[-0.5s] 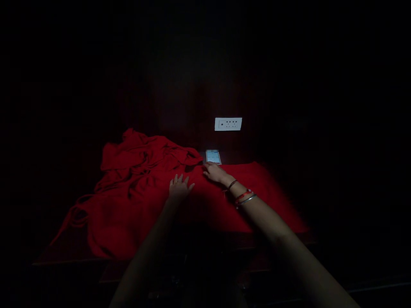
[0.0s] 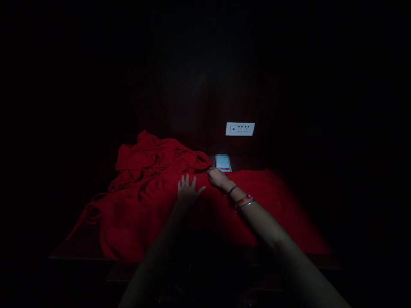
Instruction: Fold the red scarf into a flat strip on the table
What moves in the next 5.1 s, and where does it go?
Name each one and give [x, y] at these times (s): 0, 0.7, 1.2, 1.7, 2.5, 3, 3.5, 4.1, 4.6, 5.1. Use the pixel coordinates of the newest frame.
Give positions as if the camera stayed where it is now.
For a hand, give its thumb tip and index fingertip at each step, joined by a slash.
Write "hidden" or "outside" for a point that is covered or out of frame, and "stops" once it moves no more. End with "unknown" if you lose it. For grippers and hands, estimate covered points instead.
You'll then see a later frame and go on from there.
left hand: [204, 187]/[194, 177] [172, 165]/[172, 160] [214, 220]/[213, 198] [234, 196]/[225, 184] unknown
right hand: [210, 176]/[208, 176] [228, 216]/[226, 199] [246, 203]/[248, 188] unknown

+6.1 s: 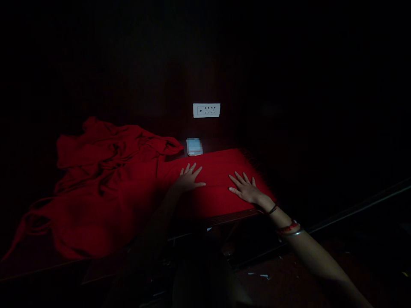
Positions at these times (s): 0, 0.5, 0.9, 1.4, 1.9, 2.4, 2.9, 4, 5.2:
red scarf: [182, 188] [183, 189] [181, 190] [174, 192] [176, 189] [178, 190] [177, 191] [174, 183] [155, 185]
left hand: [207, 185]/[202, 168] [194, 196]/[193, 180] [150, 179]/[149, 169] [133, 165]/[138, 165] [142, 180]/[142, 173] [152, 166]/[154, 163] [147, 168]/[148, 165] [156, 173]/[155, 167] unknown

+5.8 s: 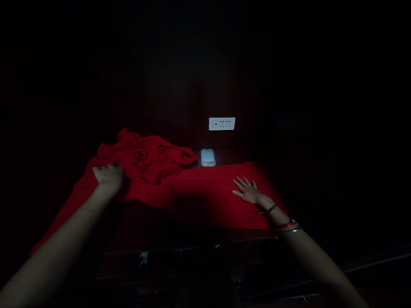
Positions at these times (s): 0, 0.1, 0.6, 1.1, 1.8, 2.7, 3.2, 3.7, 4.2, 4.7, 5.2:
red scarf: [177, 192] [175, 192] [175, 187] [175, 186] [176, 193] [173, 185] [173, 186] [174, 184] stops
left hand: [124, 173]/[123, 174] [117, 174]/[113, 175] [208, 186]/[204, 177] [208, 190]/[200, 176] [198, 195]/[204, 196] [201, 178]/[202, 170] [209, 193]/[210, 181] [213, 192]/[212, 180] [209, 196]/[207, 180] [211, 195]/[210, 181] [214, 197]/[215, 182]

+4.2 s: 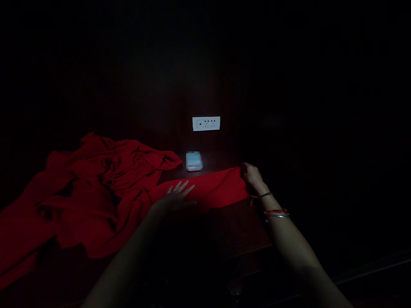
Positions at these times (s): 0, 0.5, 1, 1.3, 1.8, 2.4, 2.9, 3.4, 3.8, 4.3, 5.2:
left hand: [196, 203]/[194, 185] [198, 203]/[197, 186] [201, 204]/[202, 187] [202, 204]/[202, 188] unknown
right hand: [245, 168]/[242, 162] [243, 174]/[243, 174] [252, 183]/[244, 173] [247, 184]/[242, 166] [246, 175]/[246, 161] [249, 180]/[243, 169] [232, 185]/[232, 177] [246, 173]/[243, 170] [237, 177]/[237, 169] [239, 168]/[237, 164] [249, 174]/[245, 171]

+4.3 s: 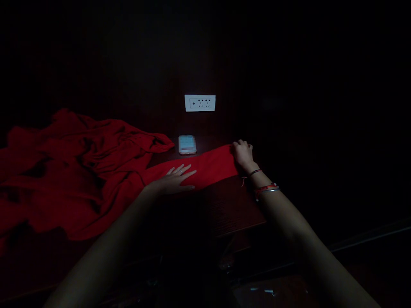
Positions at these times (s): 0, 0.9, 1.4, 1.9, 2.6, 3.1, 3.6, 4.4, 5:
right hand: [235, 151]/[233, 148] [244, 157]/[240, 155] [239, 164]/[236, 158] [225, 169]/[223, 165] [220, 169]/[214, 168] [233, 165]/[228, 164] [247, 163]/[243, 162] [241, 174]/[234, 164] [237, 177]/[235, 172]

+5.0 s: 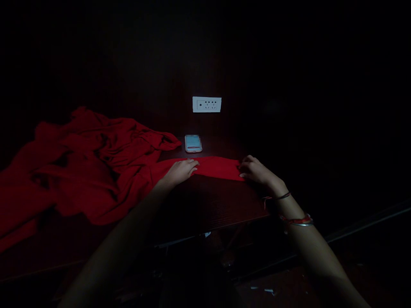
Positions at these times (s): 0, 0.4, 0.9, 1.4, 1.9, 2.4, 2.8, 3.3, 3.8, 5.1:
right hand: [241, 174]/[239, 169] [241, 167]/[240, 167] [248, 161]/[245, 162] [246, 158]/[244, 158] [243, 162]/[241, 162] [246, 154]/[243, 154] [228, 168]/[223, 165] [224, 165]/[224, 164] [224, 171]/[221, 168] [235, 172]/[233, 171]

